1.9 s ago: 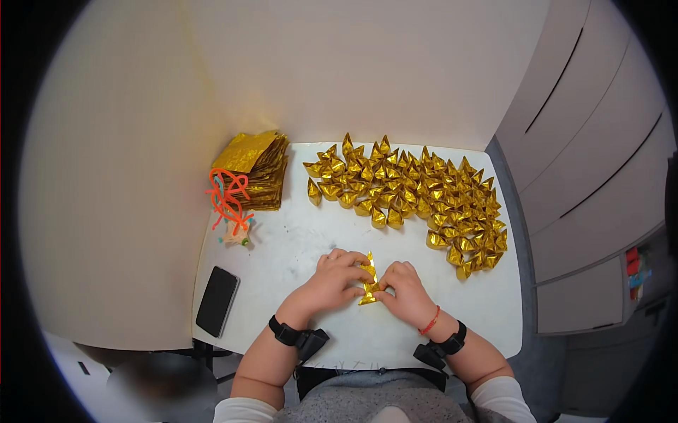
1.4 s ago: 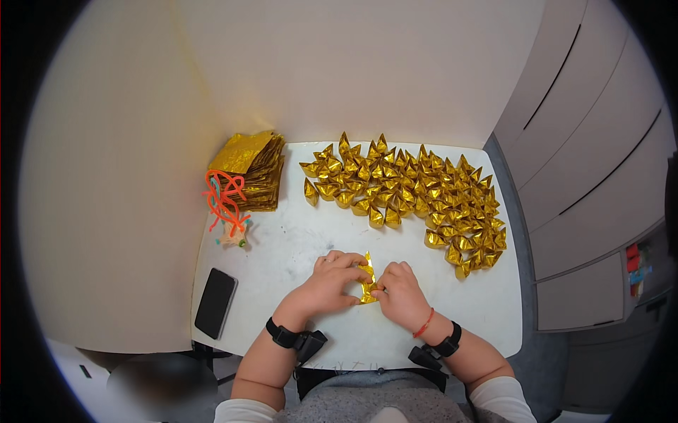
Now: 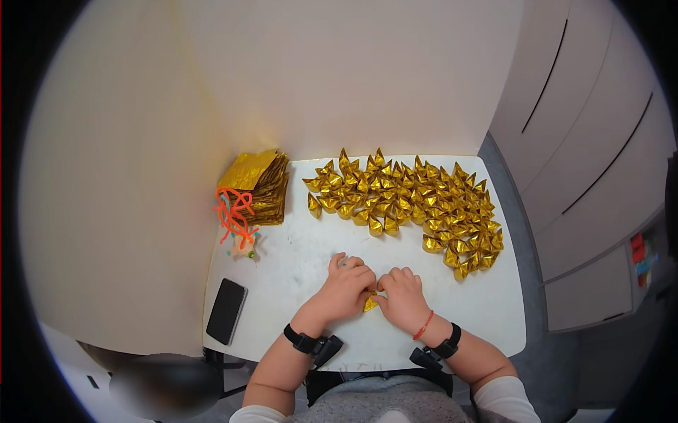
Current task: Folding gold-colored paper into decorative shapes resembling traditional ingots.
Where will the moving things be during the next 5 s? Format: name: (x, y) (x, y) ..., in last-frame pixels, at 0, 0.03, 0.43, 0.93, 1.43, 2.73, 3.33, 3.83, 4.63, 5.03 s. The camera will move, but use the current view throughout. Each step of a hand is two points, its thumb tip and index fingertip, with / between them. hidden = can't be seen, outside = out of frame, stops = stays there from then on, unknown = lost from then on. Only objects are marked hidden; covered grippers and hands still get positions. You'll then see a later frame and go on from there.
gold paper ingot: (372, 298) (372, 298) (371, 291) (381, 281) (377, 295) (379, 305) (379, 265) (392, 272) (381, 271) (384, 274)
left hand: (366, 293)/(372, 288) (366, 293)/(372, 288) (367, 287)/(370, 280) (376, 280)/(376, 276) (377, 284)/(377, 285) (378, 298)/(376, 300) (379, 287)/(378, 286) (377, 277)/(380, 277) (365, 270)/(365, 271) (375, 279)/(376, 279)
right hand: (377, 299)/(382, 290) (377, 300)/(382, 290) (378, 294)/(381, 289) (388, 272)/(387, 272) (386, 278)/(387, 277) (387, 299)/(393, 302) (388, 278)/(392, 281) (384, 281)/(382, 281) (392, 288)/(388, 281) (391, 277)/(389, 271)

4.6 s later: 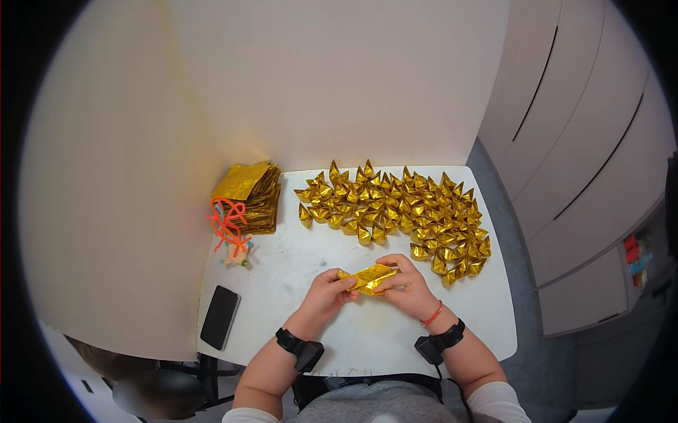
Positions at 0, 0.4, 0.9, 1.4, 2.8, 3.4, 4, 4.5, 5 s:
gold paper ingot: (369, 279) (372, 282) (374, 276) (391, 263) (380, 274) (359, 307) (361, 310) (360, 306) (358, 305)
left hand: (353, 278)/(353, 279) (364, 288)/(364, 287) (364, 287)/(363, 287) (308, 252)/(346, 247) (264, 251)/(309, 230) (356, 306)/(356, 298) (359, 313)/(367, 304) (349, 316)/(361, 303) (347, 315)/(361, 297)
right hand: (380, 295)/(376, 289) (379, 285)/(377, 279) (377, 276)/(378, 265) (388, 270)/(386, 265) (378, 281)/(379, 274) (368, 310)/(366, 307) (375, 317)/(370, 315) (369, 307)/(375, 305) (368, 306)/(374, 303)

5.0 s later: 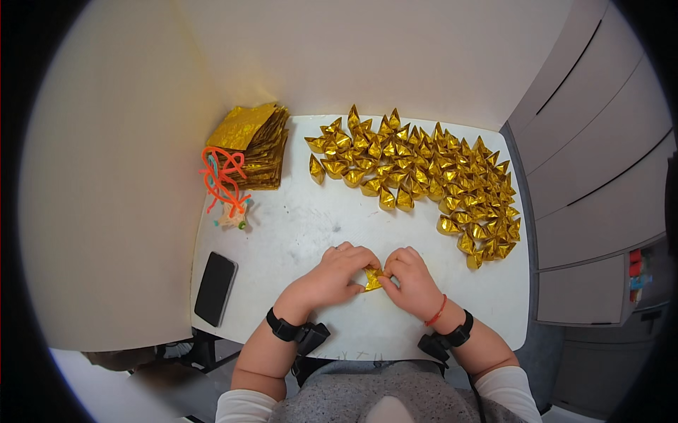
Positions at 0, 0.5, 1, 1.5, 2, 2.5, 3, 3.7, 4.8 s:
gold paper ingot: (373, 278) (374, 278) (372, 269) (371, 270) (369, 273) (378, 257) (387, 258) (386, 256) (382, 261)
left hand: (359, 288)/(377, 270) (364, 291)/(378, 268) (372, 288)/(377, 253) (364, 289)/(370, 251) (376, 274)/(368, 257) (378, 252)/(370, 237) (383, 249)/(386, 247) (380, 245)/(386, 247) (375, 248)/(377, 254)
right hand: (383, 280)/(391, 278) (384, 280)/(389, 270) (383, 279)/(390, 268) (381, 276)/(390, 269) (379, 275)/(389, 267) (381, 264)/(385, 262) (395, 251)/(395, 255) (394, 245)/(397, 249) (395, 253)/(400, 256)

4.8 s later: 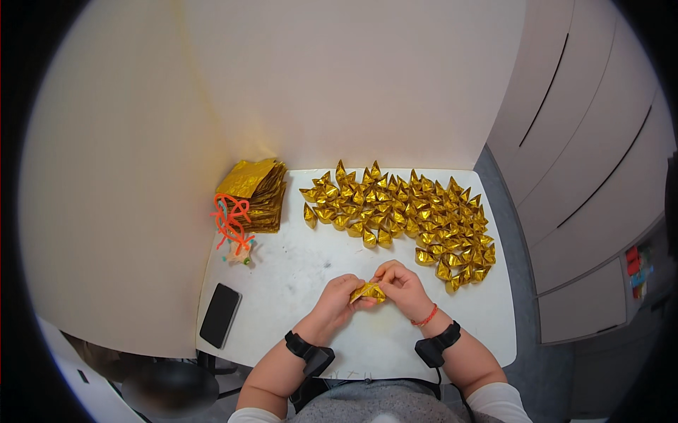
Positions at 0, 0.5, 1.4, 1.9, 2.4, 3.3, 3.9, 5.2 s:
gold paper ingot: (369, 292) (369, 293) (368, 279) (368, 280) (368, 287) (365, 278) (367, 284) (375, 288)

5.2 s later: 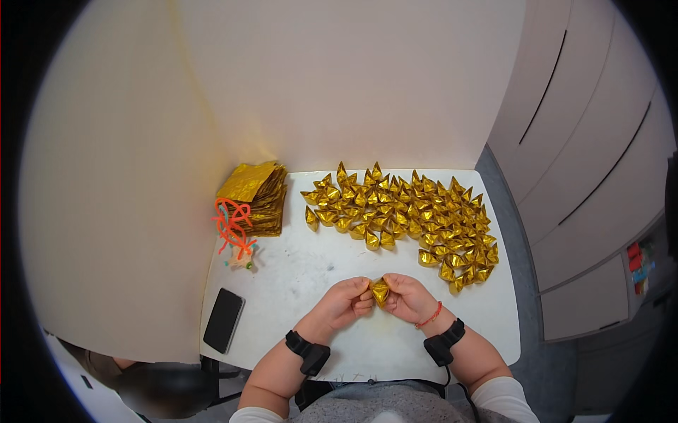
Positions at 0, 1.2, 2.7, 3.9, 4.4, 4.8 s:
gold paper ingot: (379, 291) (374, 282) (376, 266) (406, 247) stops
gold foil paper sheet: (247, 181) (247, 181) (247, 181) (248, 180) (256, 164) (345, 228)
left hand: (367, 279)/(369, 289) (364, 273)/(370, 283) (358, 270)/(367, 268) (255, 195)/(249, 196) (241, 181)/(241, 179) (302, 228)/(301, 235)
right hand: (388, 277)/(380, 285) (387, 276)/(379, 281) (383, 281)/(387, 277) (384, 290)/(380, 283) (387, 288)/(383, 283) (389, 284)/(399, 253)

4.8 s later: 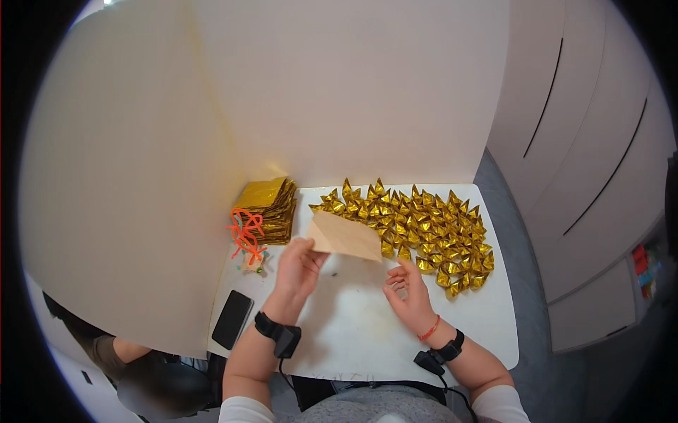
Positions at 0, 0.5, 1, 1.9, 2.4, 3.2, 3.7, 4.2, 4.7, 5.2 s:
gold foil paper sheet: (345, 236) (378, 273) (368, 288) (370, 299) (371, 300) (369, 300) (369, 299) (371, 302) (374, 301) (364, 289)
left hand: (307, 236)/(306, 242) (334, 266)/(348, 268) (355, 295)/(349, 267) (378, 316)/(379, 309) (375, 322)/(378, 316) (369, 322)/(379, 313) (376, 321)/(380, 312) (375, 321)/(379, 310) (374, 322)/(379, 303) (361, 311)/(368, 305)
right hand: (387, 289)/(395, 260) (395, 293)/(393, 286) (392, 294)/(395, 276) (403, 309)/(396, 301) (395, 319)/(394, 315) (387, 306)/(394, 300) (390, 305)/(398, 297) (408, 304)/(413, 298) (393, 307)/(405, 297) (395, 313)/(389, 307)

